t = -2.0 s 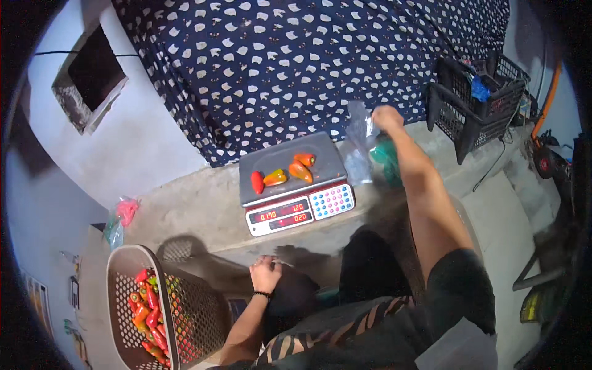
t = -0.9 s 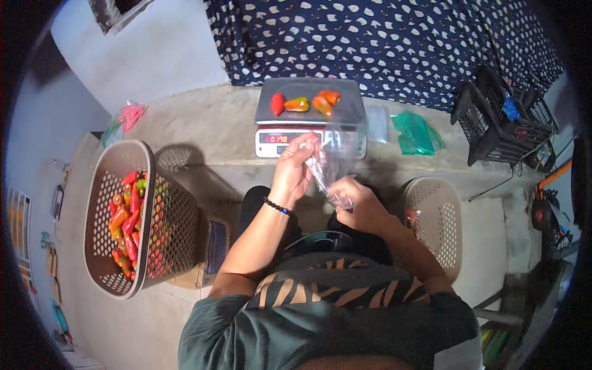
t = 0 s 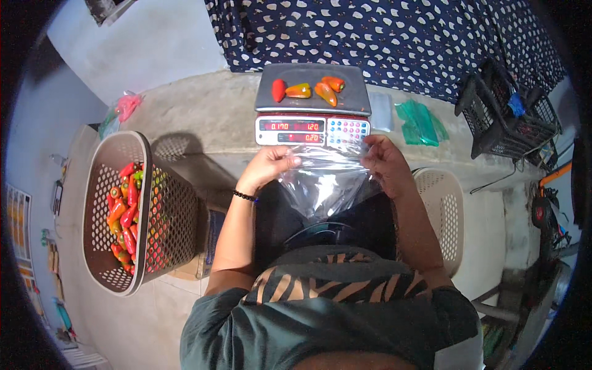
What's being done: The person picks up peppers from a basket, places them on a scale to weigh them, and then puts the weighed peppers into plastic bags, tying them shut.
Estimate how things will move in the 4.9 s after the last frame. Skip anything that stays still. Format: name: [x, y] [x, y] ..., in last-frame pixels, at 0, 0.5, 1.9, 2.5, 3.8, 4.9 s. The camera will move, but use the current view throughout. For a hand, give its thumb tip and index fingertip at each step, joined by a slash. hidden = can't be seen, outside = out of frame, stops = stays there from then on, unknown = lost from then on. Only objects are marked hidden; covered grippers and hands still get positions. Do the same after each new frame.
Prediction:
clear plastic bag: [324, 180] [298, 185] [285, 164] [278, 169] [294, 195] [320, 185]
clear plastic bag: hidden [343, 147] [386, 100] [382, 106] stops
left hand: [298, 163]/[297, 166] [291, 172]/[289, 166] [265, 168]/[266, 127] [243, 171]/[248, 156] [312, 157]/[317, 158] [321, 167]/[322, 166]
right hand: [361, 161]/[362, 146] [359, 145]/[353, 148] [388, 113]/[392, 103] [349, 144]/[344, 125] [347, 166]/[337, 146] [334, 164]/[331, 170]

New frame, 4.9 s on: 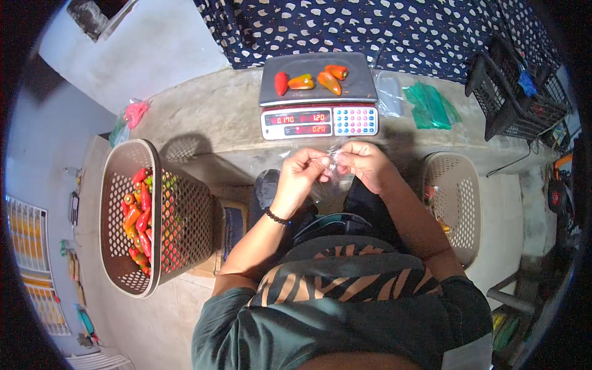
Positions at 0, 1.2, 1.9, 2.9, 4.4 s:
clear plastic bag: [326, 178] [335, 169] [327, 164] [315, 151] [326, 184]
pair of orange peppers: [332, 79] [332, 79] [332, 79] [329, 80] [322, 168]
left hand: [325, 160]/[327, 159] [323, 171]/[325, 170] [310, 166]/[317, 153] [291, 160]/[294, 141] [314, 170]/[306, 144]
right hand: [339, 155]/[336, 162] [347, 146]/[338, 144] [346, 166]/[332, 147] [329, 94]/[327, 67] [325, 165]/[328, 159]

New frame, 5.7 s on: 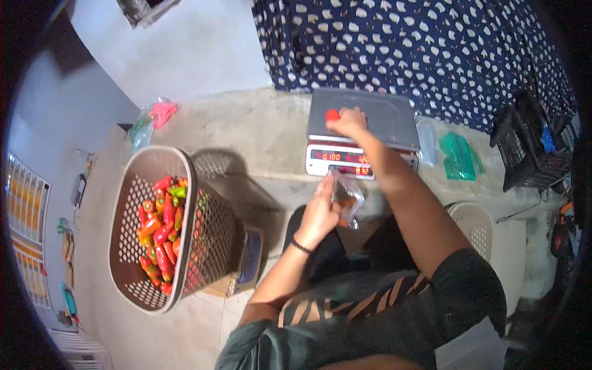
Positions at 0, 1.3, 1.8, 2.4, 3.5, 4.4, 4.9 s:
clear plastic bag: [347, 199] [368, 185] [374, 175] [397, 167] [349, 224] stops
pair of orange peppers: [344, 205] [348, 224] [359, 213] [386, 234] hidden hidden hidden
red and yellow-green pepper pair: [337, 116] [351, 200] [368, 213] [400, 235] [354, 233] hidden hidden
left hand: [332, 203]/[330, 173] [342, 190]/[338, 161] [351, 177]/[363, 163] [399, 186]/[401, 179] [341, 226]/[342, 209] [313, 225]/[316, 219] [320, 224]/[322, 215]
right hand: [327, 125]/[337, 115] [377, 197]/[377, 193] [413, 179]/[405, 177] [449, 133]/[438, 137] [398, 187]/[393, 181] [366, 236]/[369, 237] [356, 227]/[357, 229]

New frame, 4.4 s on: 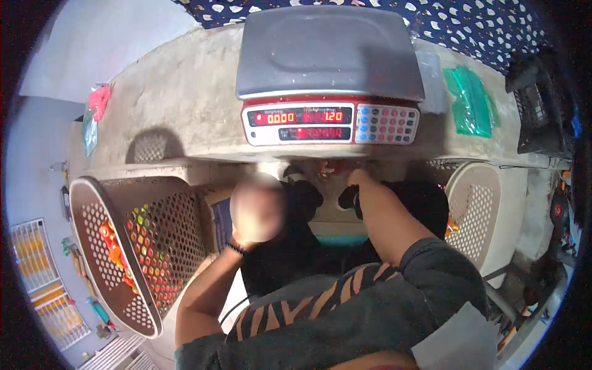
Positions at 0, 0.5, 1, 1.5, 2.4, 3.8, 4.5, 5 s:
clear plastic bag: [333, 170] [331, 174] [370, 209] [363, 225] [336, 238] [409, 277] [370, 209] [351, 211]
pair of orange peppers: hidden hidden hidden [356, 302] [326, 355] outside [357, 339] [320, 301]
red and yellow-green pepper pair: hidden hidden [382, 235] [353, 333] outside outside [392, 337] [349, 302]
left hand: [275, 211]/[278, 202] [285, 206]/[286, 194] [369, 219]/[374, 190] [348, 235]/[359, 214] [206, 292]/[228, 271] outside/[460, 249] [403, 321]/[406, 312] [379, 247]/[367, 241]
right hand: [353, 185]/[356, 185] [339, 181]/[340, 181] [372, 219]/[359, 206] [451, 269]/[450, 242] outside/[444, 349] unknown

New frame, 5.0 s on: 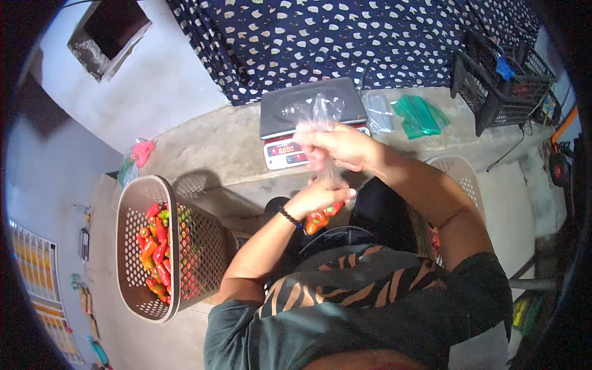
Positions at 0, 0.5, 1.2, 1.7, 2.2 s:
clear plastic bag: [326, 171] [336, 183] [318, 196] [315, 200] [314, 184]
pair of orange peppers: [315, 223] [331, 227] [310, 230] [300, 231] [301, 211]
red and yellow-green pepper pair: [331, 209] [346, 203] [299, 214] [312, 217] [311, 197]
left hand: [351, 195]/[346, 200] [341, 187]/[349, 197] [318, 198]/[314, 202] [325, 197]/[326, 203] [325, 182]/[323, 181]
right hand: [296, 142]/[301, 151] [317, 68]/[333, 78] [361, 196]/[369, 205] [346, 168]/[347, 164] [377, 145]/[379, 142]

